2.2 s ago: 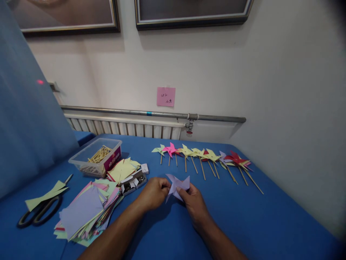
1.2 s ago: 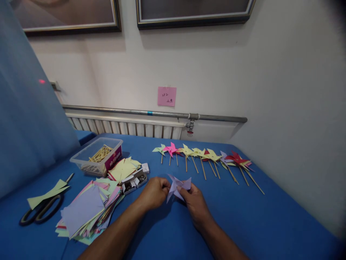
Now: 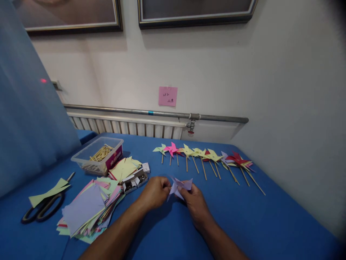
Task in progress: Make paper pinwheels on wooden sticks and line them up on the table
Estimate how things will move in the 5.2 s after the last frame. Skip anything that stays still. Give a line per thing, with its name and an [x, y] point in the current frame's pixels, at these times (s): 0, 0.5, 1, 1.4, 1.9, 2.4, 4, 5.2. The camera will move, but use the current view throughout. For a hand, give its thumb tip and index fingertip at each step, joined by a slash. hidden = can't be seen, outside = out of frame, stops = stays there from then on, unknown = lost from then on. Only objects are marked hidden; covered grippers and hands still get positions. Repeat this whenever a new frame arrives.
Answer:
lavender paper pinwheel on a wooden stick: [179, 186] [179, 186] [180, 187] [180, 186] [180, 186] [169, 171] [168, 166] [168, 165]
left hand: [167, 189]/[171, 192] [168, 189]/[171, 194] [169, 189]/[172, 194] [168, 190]/[171, 195] [168, 191]/[171, 195] [169, 179]/[166, 179] [175, 180]/[169, 181] [176, 179]/[170, 182]
right hand: [176, 184]/[176, 184] [176, 185]/[176, 184] [176, 184]/[177, 185] [177, 184]/[178, 185] [177, 184]/[179, 183] [176, 183]/[177, 191] unknown

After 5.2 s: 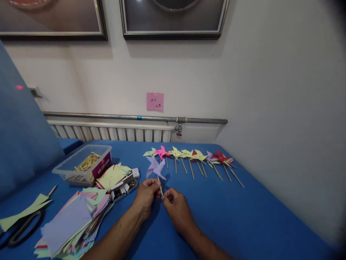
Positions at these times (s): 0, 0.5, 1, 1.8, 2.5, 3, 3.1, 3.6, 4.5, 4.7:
lavender paper pinwheel on a wooden stick: [156, 168] [182, 155] [212, 155] stops
left hand: [164, 181]/[159, 185] [171, 190]/[167, 193] [170, 193]/[167, 197] [172, 193]/[168, 197] [172, 193]/[167, 197] [171, 194]/[167, 197] [171, 195]/[168, 198] [166, 194]/[164, 197] [103, 180]/[105, 181] [108, 183]/[109, 179]
right hand: [163, 196]/[163, 200] [191, 177]/[190, 181] [219, 172]/[216, 175] [222, 173]/[219, 176] [220, 173]/[218, 177] [218, 169]/[219, 172] [214, 168]/[214, 171] [151, 213]/[152, 225] [150, 218]/[154, 230] [151, 219]/[154, 231]

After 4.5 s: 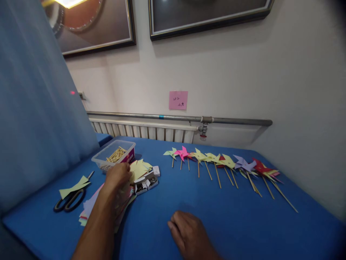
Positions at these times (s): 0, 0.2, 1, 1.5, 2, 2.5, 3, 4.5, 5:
pale yellow paper square with diagonal cuts: [138, 170] [138, 170] [139, 169] [140, 168] [139, 157] [192, 188] [188, 201] [194, 199] [193, 198]
left hand: [128, 173]/[129, 174] [132, 176]/[132, 173] [135, 176]/[134, 178] [137, 177]/[135, 178] [136, 161]/[136, 165] [191, 202]/[190, 207] [182, 185]/[176, 187] [184, 191]/[185, 196] [183, 192]/[184, 197]
right hand: [171, 219]/[173, 232] [171, 220]/[174, 233] [170, 221]/[175, 233] [169, 221]/[173, 234] [173, 213]/[175, 224] [196, 190]/[190, 196] [191, 190]/[184, 189] [191, 190]/[186, 191] [191, 190]/[185, 192]

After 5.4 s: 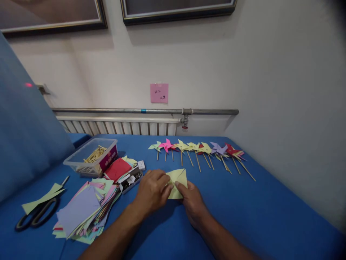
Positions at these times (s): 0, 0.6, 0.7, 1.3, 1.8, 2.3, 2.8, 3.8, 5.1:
left hand: [169, 181]/[168, 184] [166, 174]/[163, 179] [167, 175]/[163, 179] [165, 178]/[168, 182] [167, 180]/[169, 184] [167, 181]/[168, 185] [167, 176]/[165, 182] [172, 185]/[171, 183] [172, 185]/[169, 185]

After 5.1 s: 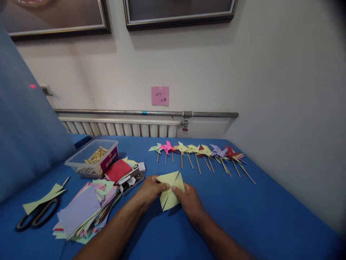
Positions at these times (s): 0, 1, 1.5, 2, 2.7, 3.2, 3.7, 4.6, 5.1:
left hand: [173, 187]/[169, 187] [173, 183]/[168, 187] [173, 182]/[167, 187] [172, 184]/[166, 187] [166, 192]/[167, 184] [168, 196]/[169, 188] [172, 189]/[171, 177] [173, 186]/[170, 182] [174, 183]/[169, 182]

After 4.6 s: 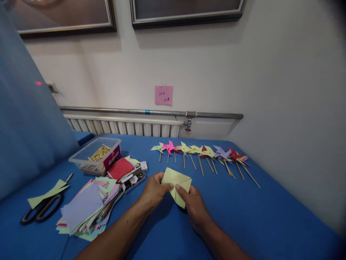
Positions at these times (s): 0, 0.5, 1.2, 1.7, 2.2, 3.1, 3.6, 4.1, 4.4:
pale yellow paper square with diagonal cuts: [176, 186] [177, 186] [181, 188] [182, 188] [183, 189] [182, 185] [175, 190] stops
left hand: [176, 186]/[172, 182] [176, 184]/[171, 182] [170, 180]/[173, 186] [172, 182]/[174, 187] [172, 183]/[175, 186] [168, 180]/[174, 181] [177, 191]/[175, 188] [177, 193]/[176, 191] [176, 192]/[177, 192]
right hand: [174, 183]/[172, 181] [174, 184]/[172, 181] [174, 184]/[173, 183] [175, 183]/[173, 181] [175, 183]/[175, 184] [176, 181]/[175, 181] [171, 188]/[169, 188] stops

